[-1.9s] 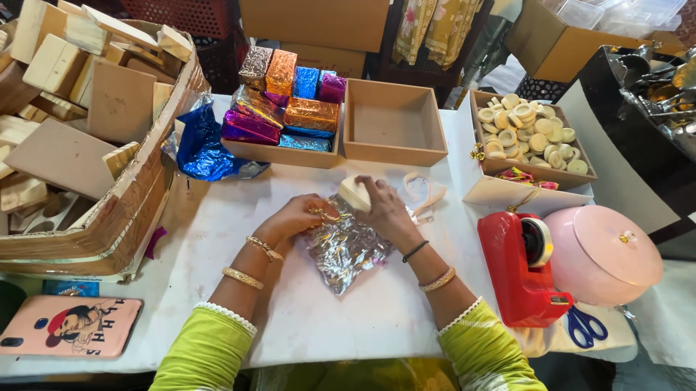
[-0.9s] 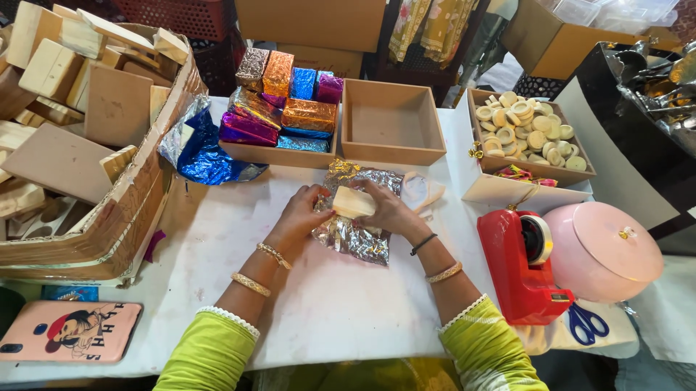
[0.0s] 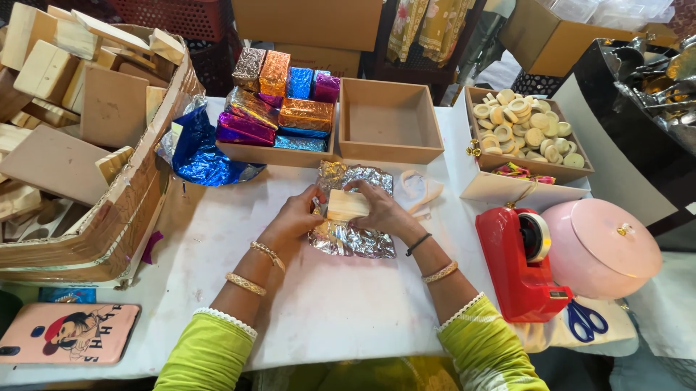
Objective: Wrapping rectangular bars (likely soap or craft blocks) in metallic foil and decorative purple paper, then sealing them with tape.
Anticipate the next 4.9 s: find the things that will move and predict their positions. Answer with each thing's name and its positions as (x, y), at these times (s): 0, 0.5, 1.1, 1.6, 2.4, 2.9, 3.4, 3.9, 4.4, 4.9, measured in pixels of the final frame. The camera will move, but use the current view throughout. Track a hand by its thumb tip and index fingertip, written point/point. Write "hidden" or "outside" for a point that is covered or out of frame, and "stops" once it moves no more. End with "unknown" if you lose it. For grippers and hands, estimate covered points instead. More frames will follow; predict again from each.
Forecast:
wooden block: (349, 205) (353, 207) (354, 212) (358, 217) hidden hidden hidden hidden hidden hidden
left hand: (322, 219)/(321, 202) (332, 195)/(321, 176) (339, 209)/(314, 158) (338, 210)/(342, 198) (343, 220)/(351, 212) (344, 227)/(349, 220) (343, 227)/(349, 222) (343, 205)/(342, 187) (342, 210)/(341, 195) (342, 210)/(342, 194)
right hand: (350, 226)/(347, 188) (373, 180)/(385, 165) (382, 202)/(369, 191) (377, 227)/(361, 190) (381, 215)/(382, 204) (381, 221)/(388, 208) (357, 216)/(358, 194) (364, 218)/(361, 196) (371, 207)/(379, 183) (375, 206)/(377, 179)

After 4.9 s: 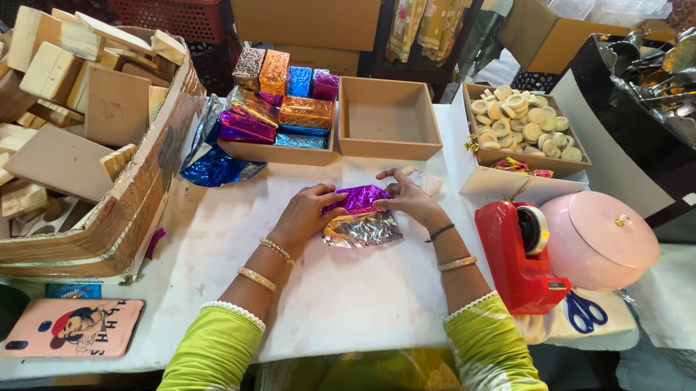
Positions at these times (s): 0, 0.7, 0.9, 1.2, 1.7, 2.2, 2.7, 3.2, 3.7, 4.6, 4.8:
purple and silver foil wrapper: (360, 213) (359, 212) (360, 212) (360, 212) (360, 214) (353, 210) (350, 200) (348, 205) (340, 207) stops
left hand: (343, 210)/(343, 194) (342, 211)/(344, 194) (342, 212)/(344, 194) (341, 212)/(344, 196) (342, 213)/(346, 198) (344, 214)/(346, 198) (341, 215)/(347, 198) (333, 214)/(338, 203) (331, 200)/(330, 192) (323, 197)/(324, 192) (312, 198)/(320, 187)
right hand: (376, 205)/(377, 179) (377, 200)/(375, 177) (376, 198)/(373, 175) (377, 199)/(370, 171) (380, 199)/(381, 185) (372, 261)/(360, 233) (366, 213)/(365, 205) (356, 192)/(353, 188) stops

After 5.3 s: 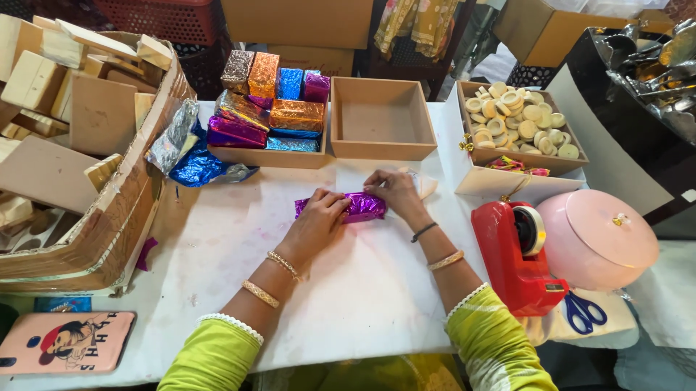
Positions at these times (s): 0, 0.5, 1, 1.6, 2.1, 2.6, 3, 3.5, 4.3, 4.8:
left hand: (345, 217)/(349, 202) (345, 216)/(349, 202) (345, 216)/(349, 201) (344, 214)/(343, 193) (342, 212)/(344, 195) (342, 212)/(344, 196) (343, 209)/(343, 200) (343, 203)/(340, 199) (343, 217)/(341, 201) (341, 211)/(341, 200)
right hand: (365, 189)/(367, 186) (371, 196)/(373, 186) (373, 211)/(371, 184) (365, 203)/(365, 189) (371, 195)/(369, 191) (367, 202)/(361, 194) (368, 195)/(371, 195) (369, 193)/(372, 195) (364, 203)/(373, 199) (366, 195)/(373, 196)

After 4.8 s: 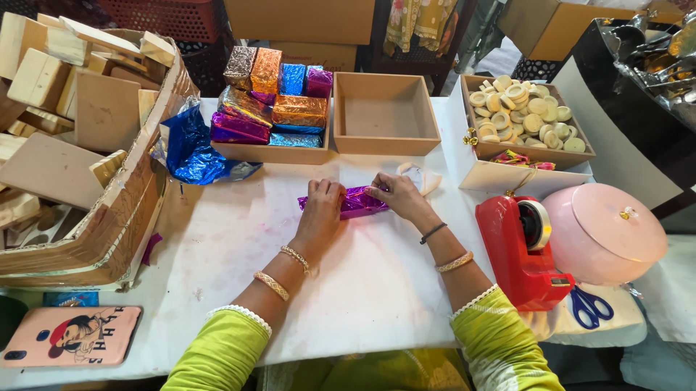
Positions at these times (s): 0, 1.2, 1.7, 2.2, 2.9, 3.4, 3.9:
left hand: (344, 206)/(343, 194) (342, 207)/(356, 195) (345, 207)/(355, 196) (339, 203)/(350, 193) (325, 195)/(330, 187) (319, 198)/(319, 193) (312, 191)/(312, 186)
right hand: (369, 190)/(375, 190) (373, 188)/(383, 194) (379, 171)/(384, 165) (360, 194)/(359, 190) (359, 199)/(355, 196) stops

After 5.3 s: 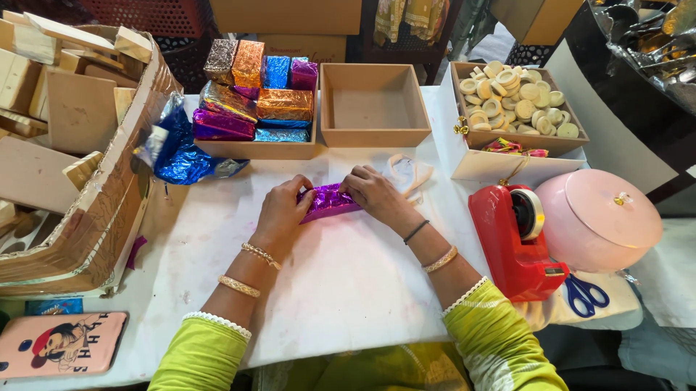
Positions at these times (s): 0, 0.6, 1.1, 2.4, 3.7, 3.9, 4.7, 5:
left hand: (313, 191)/(308, 189) (314, 191)/(309, 187) (302, 188)/(307, 184) (309, 193)/(301, 205) (341, 215)/(339, 195) (340, 217)/(338, 195) stops
right hand: (349, 192)/(347, 189) (350, 192)/(348, 190) (350, 191)/(347, 189) (349, 198)/(339, 192) (354, 192)/(351, 174) (368, 183)/(366, 169) (571, 265)/(571, 258) (553, 261)/(557, 261)

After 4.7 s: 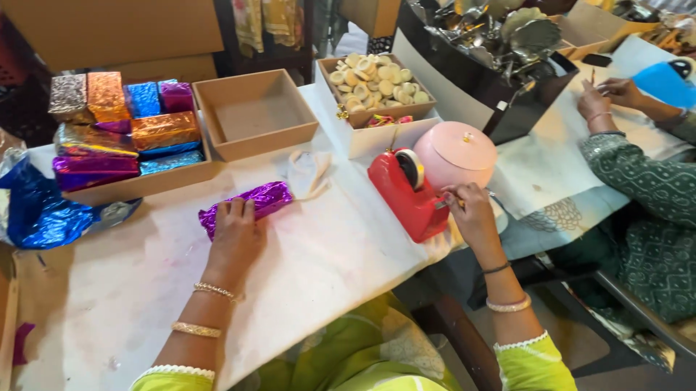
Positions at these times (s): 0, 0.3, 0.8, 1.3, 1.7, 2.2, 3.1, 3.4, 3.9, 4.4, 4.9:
purple and silver foil wrapper: (246, 207) (247, 209) (246, 208) (247, 208) (249, 206) (248, 209) (251, 210) (251, 210) (252, 209) (255, 204) (241, 181)
piece of clear tape: hidden (430, 195) (435, 196) (443, 203) hidden hidden (255, 196) hidden hidden hidden hidden
left hand: (261, 221)/(252, 202) (259, 224)/(251, 201) (257, 225)/(250, 201) (258, 225)/(251, 201) (266, 221)/(251, 204) (262, 222)/(250, 204) (261, 229)/(254, 205) (261, 230)/(253, 202) (263, 224)/(253, 202) (261, 221)/(235, 184) (246, 206)/(219, 178)
right hand: (448, 194)/(446, 189) (437, 196)/(440, 196) (440, 199)/(443, 199) (446, 208)/(452, 203) (442, 217)/(447, 218) (333, 216)/(335, 210) (261, 200)/(256, 191) (263, 199)/(261, 182) (269, 184)/(268, 181) (269, 175)/(263, 179) (264, 163)/(254, 154)

